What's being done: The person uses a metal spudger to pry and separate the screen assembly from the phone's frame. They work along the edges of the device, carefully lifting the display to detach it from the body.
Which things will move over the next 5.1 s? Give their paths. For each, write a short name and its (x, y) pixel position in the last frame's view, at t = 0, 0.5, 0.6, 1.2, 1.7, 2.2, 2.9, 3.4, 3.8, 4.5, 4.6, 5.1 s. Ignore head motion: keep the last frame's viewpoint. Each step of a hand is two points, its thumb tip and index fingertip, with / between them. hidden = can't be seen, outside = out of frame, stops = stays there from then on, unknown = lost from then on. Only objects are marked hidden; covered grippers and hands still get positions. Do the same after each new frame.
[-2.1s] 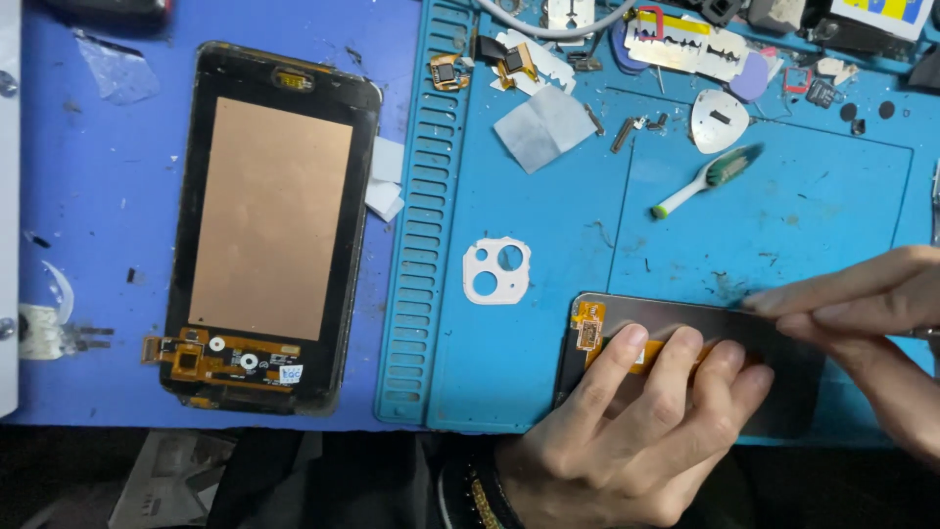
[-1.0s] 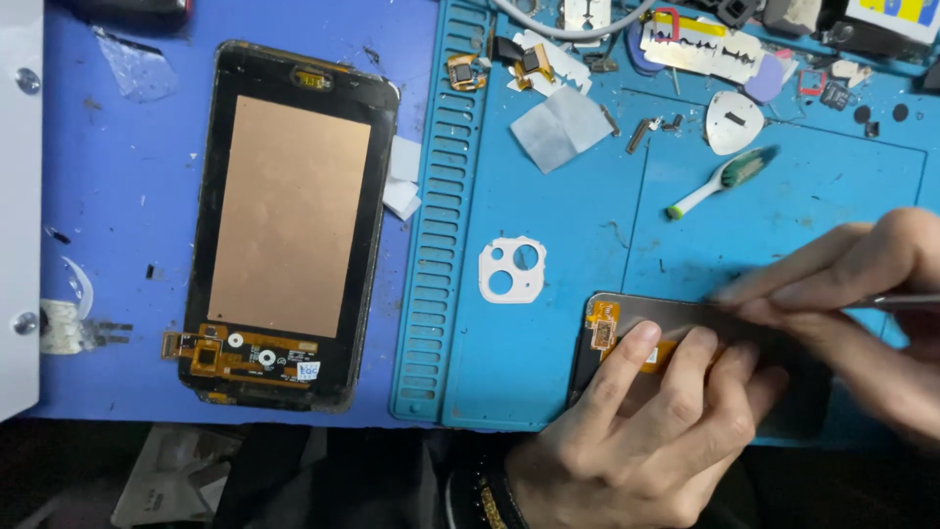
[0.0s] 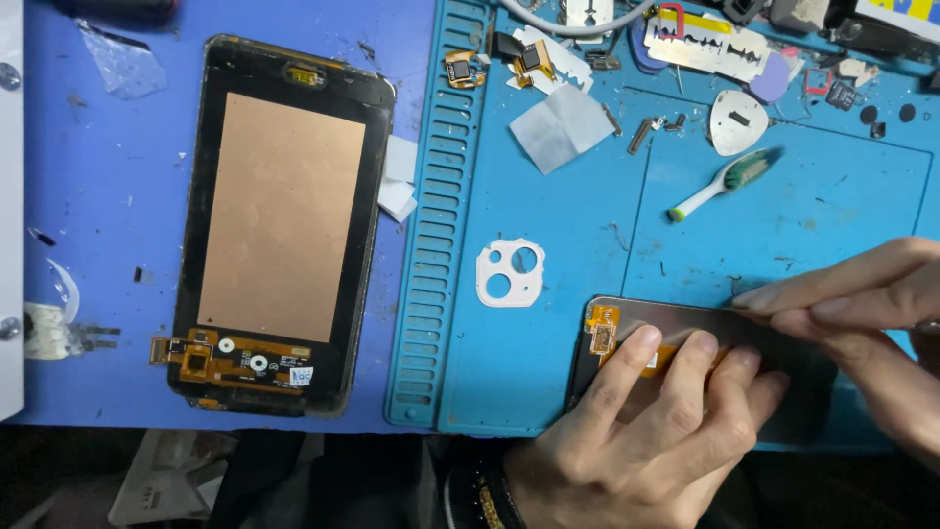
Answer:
thin metal spudger: (925, 326) (868, 315) (900, 317) (896, 306) (901, 319) (866, 310) (887, 322) (898, 326) (880, 317) (883, 300) (867, 303) (864, 300)
left hand: (777, 385)/(763, 358) (763, 398)/(769, 354) (774, 396)/(771, 362) (759, 398)/(767, 360) (774, 394)/(769, 366) (748, 407)/(762, 360) (774, 396)/(759, 363) (765, 403)/(772, 362) (750, 412)/(762, 361) (770, 398)/(754, 366) (755, 403)/(755, 365) (759, 406)/(765, 368)
right hand: (780, 302)/(758, 313) (752, 314)/(793, 322) (773, 314)/(800, 327) (767, 312)/(797, 317) (772, 310)/(749, 327) (747, 313)/(786, 315) (763, 304)/(740, 316) (767, 300)/(737, 321) (745, 301)/(727, 322) (762, 306)/(778, 326) (753, 314)/(791, 313) (757, 307)/(789, 309)

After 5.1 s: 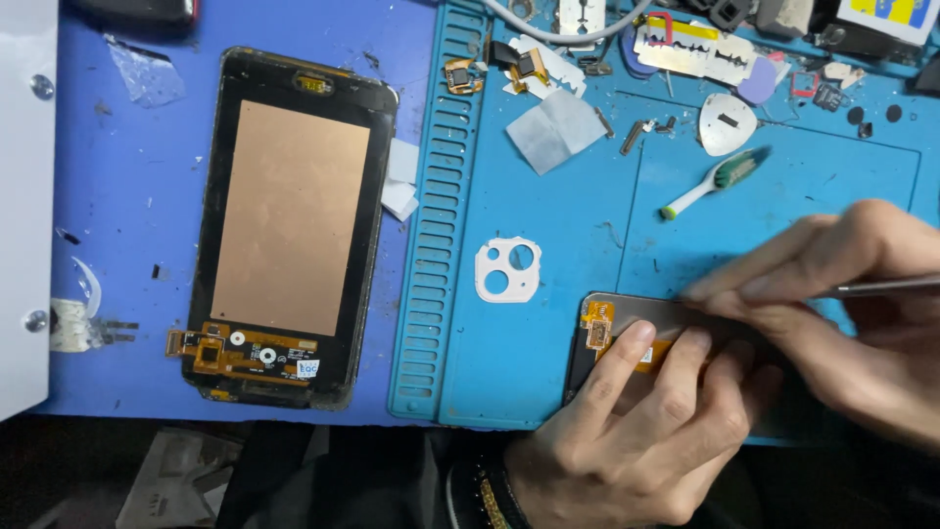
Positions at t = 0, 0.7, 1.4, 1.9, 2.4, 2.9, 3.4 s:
thin metal spudger: (852, 289) (873, 295) (907, 305) (906, 299) (857, 305) (847, 307) (861, 311)
left hand: (750, 394)/(757, 357) (750, 409)/(765, 363) (771, 385)/(758, 357) (763, 392)/(776, 361) (746, 418)/(771, 361) (728, 422)/(755, 361) (727, 427)/(741, 374)
right hand: (749, 299)/(779, 301) (753, 310)/(774, 310) (778, 311)/(806, 310) (767, 315)/(798, 324) (744, 326)/(758, 322) (721, 316)/(748, 319) (721, 317)/(767, 323)

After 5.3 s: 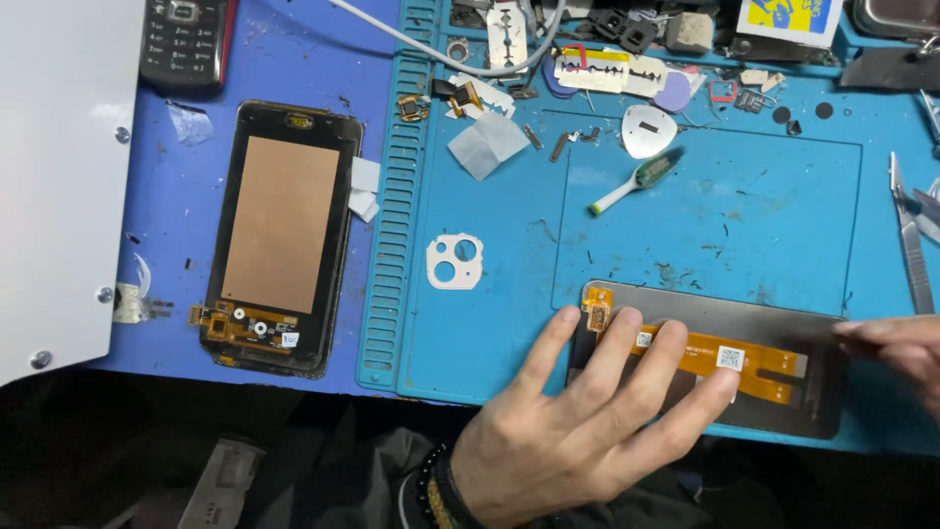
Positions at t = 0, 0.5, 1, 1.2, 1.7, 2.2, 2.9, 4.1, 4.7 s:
thin metal spudger: (890, 348) (811, 299) (767, 282) (772, 269) (822, 286) (826, 291) (831, 298) (840, 299) (800, 304)
dark gray screen assembly with long orange flex cable: (708, 359) (692, 360) (678, 349) stops
left hand: (695, 406)/(726, 373) (687, 387)/(697, 362) (663, 377)/(681, 347) (677, 363)/(675, 342) (692, 362)/(672, 341) (689, 365)/(682, 347) (689, 365)/(683, 343) (687, 364)/(685, 346) (662, 374)/(671, 355)
right hand: (894, 347)/(862, 333) (712, 304)/(744, 303) (682, 293)/(703, 304) (686, 290)/(714, 291) (722, 291)/(722, 319) (755, 305)/(742, 320) (731, 302)/(712, 305) (728, 303)/(708, 308) (701, 302)/(713, 323)

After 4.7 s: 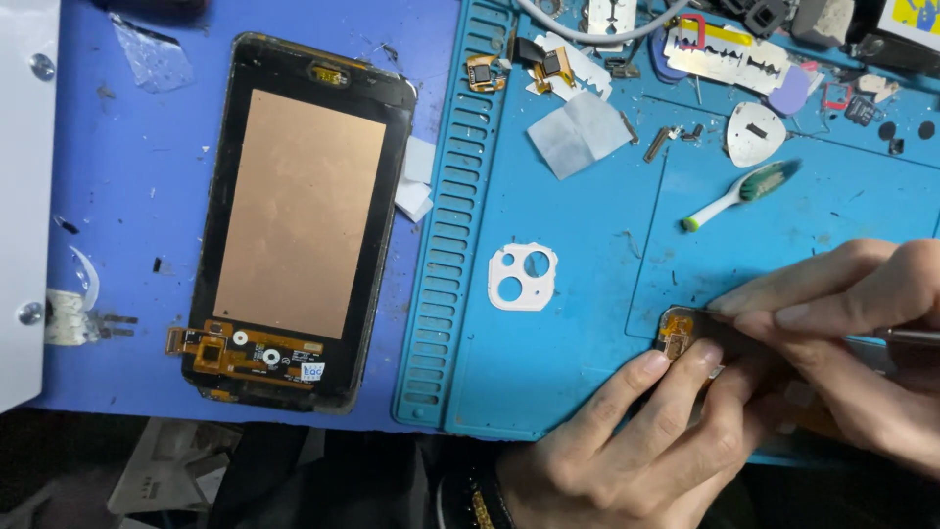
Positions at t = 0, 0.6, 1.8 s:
left hand: (761, 421)/(747, 387) (750, 427)/(762, 378) (782, 420)/(767, 393)
right hand: (765, 317)/(775, 342) (758, 318)/(780, 341) (774, 300)/(775, 337)

